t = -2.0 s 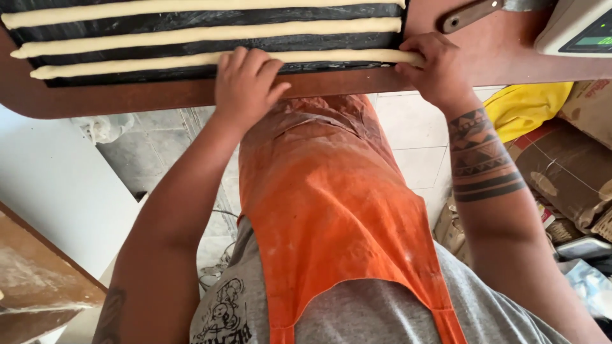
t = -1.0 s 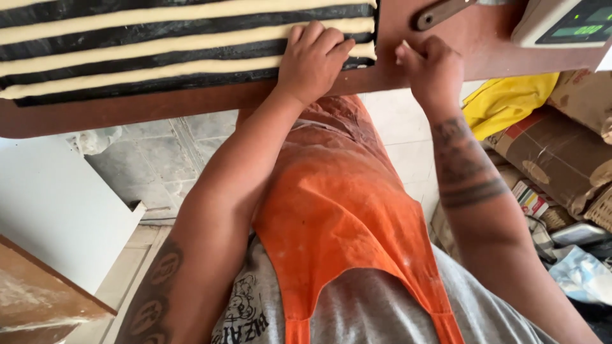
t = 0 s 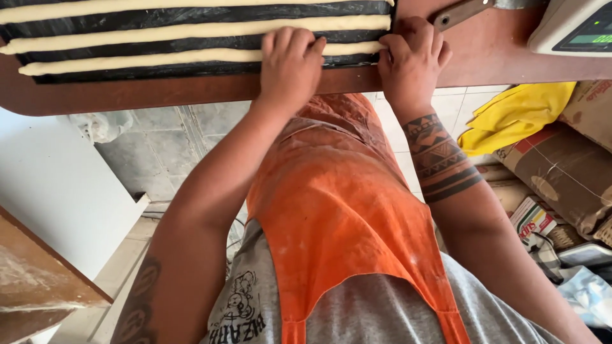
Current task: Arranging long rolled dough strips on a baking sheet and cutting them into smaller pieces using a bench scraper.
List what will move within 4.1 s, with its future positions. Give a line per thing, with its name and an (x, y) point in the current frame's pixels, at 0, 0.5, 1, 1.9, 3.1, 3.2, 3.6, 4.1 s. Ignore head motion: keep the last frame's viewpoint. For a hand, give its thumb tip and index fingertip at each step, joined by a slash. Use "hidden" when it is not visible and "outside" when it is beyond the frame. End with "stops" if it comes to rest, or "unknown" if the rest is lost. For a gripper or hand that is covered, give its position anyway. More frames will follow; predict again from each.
long rolled dough strip: (206, 55) (200, 57) (217, 59) (183, 60) (209, 55) stops
left hand: (323, 51)/(331, 41) (265, 65)/(272, 51) (215, 59)/(221, 50) (187, 93)/(181, 49) (147, 40)/outside (147, 27)/outside outside outside
right hand: (385, 51)/(386, 41) (352, 66)/(358, 44) (285, 74)/(275, 51) (173, 88)/(182, 36) (117, 48)/outside (106, 42)/outside (128, 9)/outside (233, 9)/outside

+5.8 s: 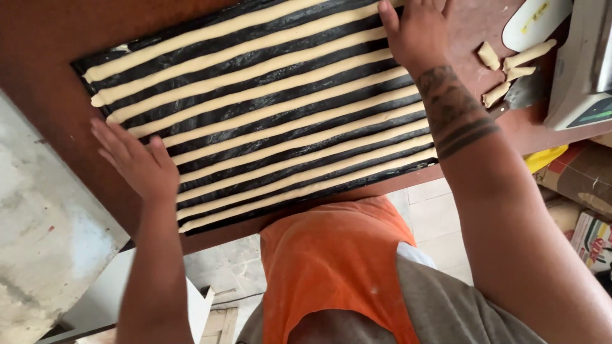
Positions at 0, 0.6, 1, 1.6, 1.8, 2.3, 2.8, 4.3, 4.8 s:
wooden-handled metal bench scraper: (507, 103) (507, 103) (507, 103) (507, 103) (507, 103) (507, 103) (507, 103) (538, 127) (458, 225)
left hand: (152, 138)/(105, 122) (204, 197)/(168, 184) (202, 206)/(166, 195) (216, 217)/(184, 201) (216, 218)/(184, 202) (194, 235)/(166, 221) (326, 200)/(319, 180) (251, 262)/(232, 254) (149, 209)/(130, 198)
right hand: (381, 2)/outside (392, 135)/(422, 100) (406, 144)/(439, 118) (397, 200)/(427, 185) (391, 223)/(416, 213) (390, 240)/(396, 233) (430, 194)/(431, 186) (564, 147)/(552, 141) (478, 220)/(471, 225)

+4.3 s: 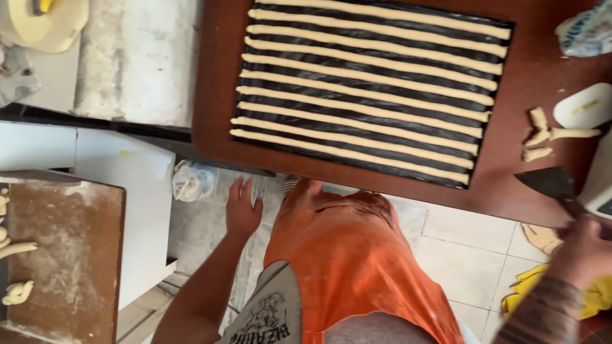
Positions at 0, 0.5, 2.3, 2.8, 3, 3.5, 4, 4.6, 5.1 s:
wooden-handled metal bench scraper: (564, 196) (461, 231) (274, 113) (273, 110) (272, 109) (278, 87) (281, 78) (287, 42) (306, 30)
left hand: (258, 199)/(250, 180) (223, 101)/(220, 83) unknown
right hand: (585, 224)/(575, 215) (484, 232)/(475, 235) (280, 115)/(284, 121) (278, 112)/(283, 120) (277, 114)/(281, 119) (285, 89)/(290, 93) (287, 81)/(290, 85) (291, 42)/(297, 48) (312, 31)/(313, 32)

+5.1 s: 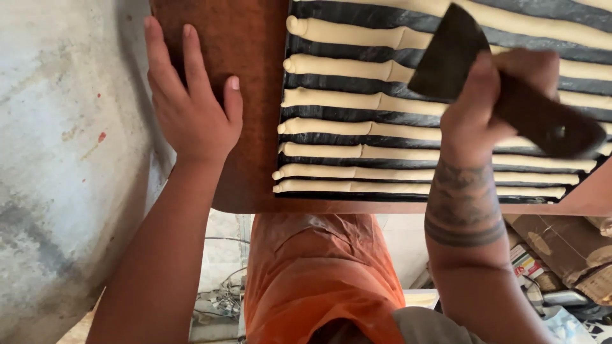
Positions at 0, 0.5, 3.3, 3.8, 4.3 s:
wooden-handled metal bench scraper: (488, 81) (467, 22) (458, 207) (501, 188) (493, 166)
right hand: (484, 64)/(490, 72) outside/(468, 8) (456, 198)/(453, 198) (499, 176)/(500, 176) (492, 153)/(492, 156)

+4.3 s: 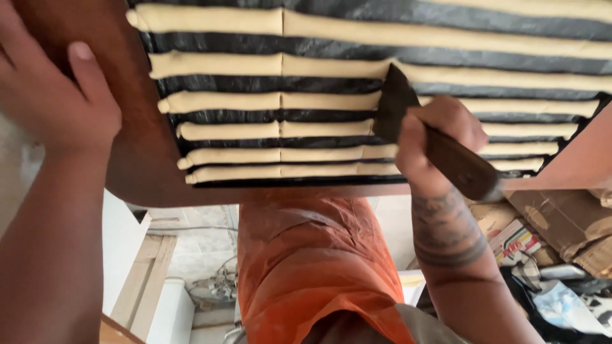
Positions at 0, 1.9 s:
wooden-handled metal bench scraper: (421, 132) outside
right hand: (418, 115)/(421, 119) outside

